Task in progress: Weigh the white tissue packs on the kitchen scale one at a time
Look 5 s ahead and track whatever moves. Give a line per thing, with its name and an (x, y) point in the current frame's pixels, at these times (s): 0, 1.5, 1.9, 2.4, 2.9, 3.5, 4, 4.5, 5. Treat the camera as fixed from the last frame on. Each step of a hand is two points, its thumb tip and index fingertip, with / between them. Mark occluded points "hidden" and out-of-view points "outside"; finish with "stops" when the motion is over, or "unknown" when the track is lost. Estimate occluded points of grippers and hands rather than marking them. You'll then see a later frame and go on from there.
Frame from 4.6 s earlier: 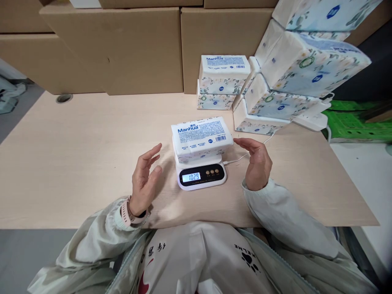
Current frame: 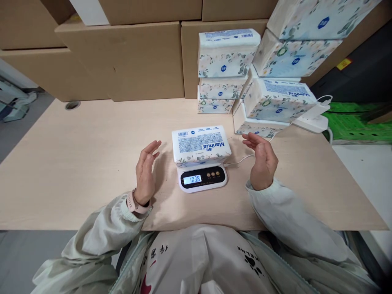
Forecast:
white floral tissue pack: (201, 146) (201, 146) (201, 146) (150, 118) (169, 102) (180, 101) stops
white floral tissue pack: (279, 100) (279, 100) (279, 100) (279, 100) (279, 100) (279, 100) (237, 116) (199, 139) (199, 139)
left hand: (150, 153)/(157, 142) (162, 158)/(164, 147) (164, 162)/(168, 148) (145, 138)/(126, 111) (167, 114)/(161, 99) (234, 83)/(238, 86) (198, 137)/(216, 115) (158, 163)/(164, 141) (149, 156)/(158, 143)
right hand: (260, 144)/(248, 134) (247, 146)/(233, 147) (244, 145)/(233, 138) (167, 127)/(167, 109) (171, 126)/(161, 118) (358, 97)/(336, 92) (275, 140)/(270, 103) (237, 152)/(234, 127) (269, 145)/(255, 132)

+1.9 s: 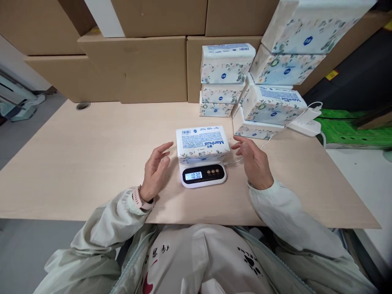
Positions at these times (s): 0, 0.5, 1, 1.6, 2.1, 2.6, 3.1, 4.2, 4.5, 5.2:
white floral tissue pack: (203, 144) (157, 117) (174, 105) (185, 103) stops
white floral tissue pack: (273, 105) (273, 105) (273, 105) (273, 105) (236, 115) (201, 137) stops
left hand: (169, 156)/(172, 144) (152, 134)/(136, 110) (171, 116)/(167, 101) (233, 88)/(237, 91) (201, 130)/(217, 114) (163, 157)/(169, 137) (155, 151)/(163, 140) stops
right hand: (242, 143)/(232, 138) (172, 125)/(172, 110) (175, 126)/(166, 118) (343, 102)/(324, 99) (268, 137)/(265, 106) (236, 148)/(233, 127) (265, 143)/(252, 131) (262, 143)/(247, 136) stops

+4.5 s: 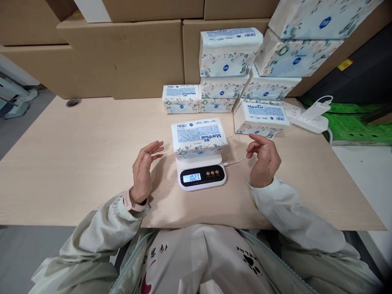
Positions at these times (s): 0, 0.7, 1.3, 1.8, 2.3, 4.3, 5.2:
white floral tissue pack: (262, 118) (262, 118) (262, 118) (262, 118) (262, 118) (264, 118) (200, 138)
left hand: (147, 152)/(158, 143) (146, 152)/(158, 142) (147, 152)/(158, 142) (148, 151)/(158, 142) (147, 151)/(157, 142) (253, 89)/(256, 100) (146, 150)/(157, 140)
right hand: (266, 145)/(247, 136) (266, 145)/(248, 137) (265, 146)/(248, 137) (263, 146)/(246, 138) (261, 146)/(246, 139) (292, 114)/(283, 114) (249, 148)/(246, 131)

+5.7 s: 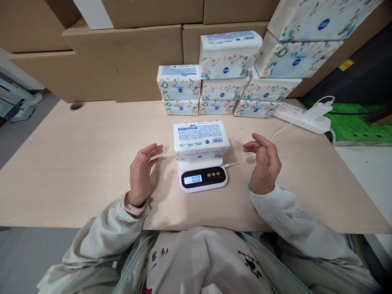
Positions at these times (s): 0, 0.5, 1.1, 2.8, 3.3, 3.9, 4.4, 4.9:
white floral tissue pack: (201, 140) (201, 140) (201, 140) (165, 56) (174, 55) stops
white floral tissue pack: (320, 19) (320, 19) (320, 19) (320, 19) (320, 19) outside (200, 141) (203, 140)
left hand: (145, 152)/(156, 146) (143, 151)/(155, 147) (142, 151)/(156, 149) (157, 61)/(152, 47) outside (316, 9)/outside (184, 167)/(186, 141) (160, 153)/(162, 139)
right hand: (260, 147)/(252, 135) (260, 148)/(251, 138) (255, 148)/(248, 140) (185, 62)/(178, 44) outside outside (221, 159)/(228, 130) (255, 141)/(245, 133)

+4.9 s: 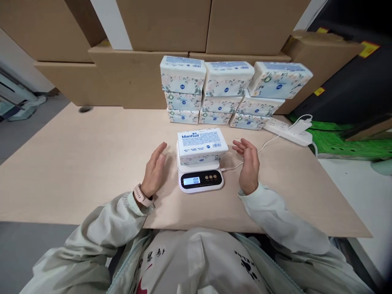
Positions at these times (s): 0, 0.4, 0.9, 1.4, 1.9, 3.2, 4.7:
white floral tissue pack: (202, 145) (202, 145) (202, 145) (202, 145) (202, 145) (137, 129) (154, 109)
white floral tissue pack: (279, 80) (279, 80) (279, 80) (279, 80) (279, 80) (279, 80) (296, 76)
left hand: (164, 154)/(166, 143) (165, 155)/(169, 147) (164, 154)/(167, 146) (163, 155)/(167, 147) (162, 155)/(167, 148) (146, 141)/(130, 121) (295, 83)/(300, 74)
right hand: (248, 147)/(239, 141) (249, 147)/(238, 143) (240, 150)/(243, 144) (239, 152)/(241, 145) (240, 150)/(239, 146) (150, 138)/(145, 129) (337, 79)/(310, 70)

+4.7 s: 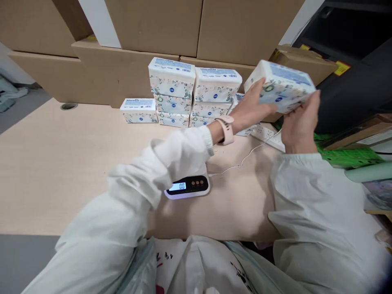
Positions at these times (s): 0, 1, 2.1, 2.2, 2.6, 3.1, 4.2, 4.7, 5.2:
white floral tissue pack: (281, 87) (188, 149) (188, 149) (188, 149) (188, 149) (188, 149) (141, 134) (119, 92) (141, 93)
left hand: (278, 94)/(283, 86) (148, 164)/(150, 154) (143, 159)/(147, 154) (142, 159)/(147, 153) (144, 158)/(148, 154) (144, 159)/(149, 155) (119, 142)/(120, 132) (98, 87)/(113, 95) (112, 74)/(127, 73)
right hand: (316, 92)/(294, 82) (229, 160)/(226, 146) (240, 161)/(235, 149) (239, 161)/(234, 149) (236, 161)/(225, 153) (234, 161)/(221, 154) (151, 164)/(156, 130) (117, 131)/(110, 113) (230, 120)/(223, 120)

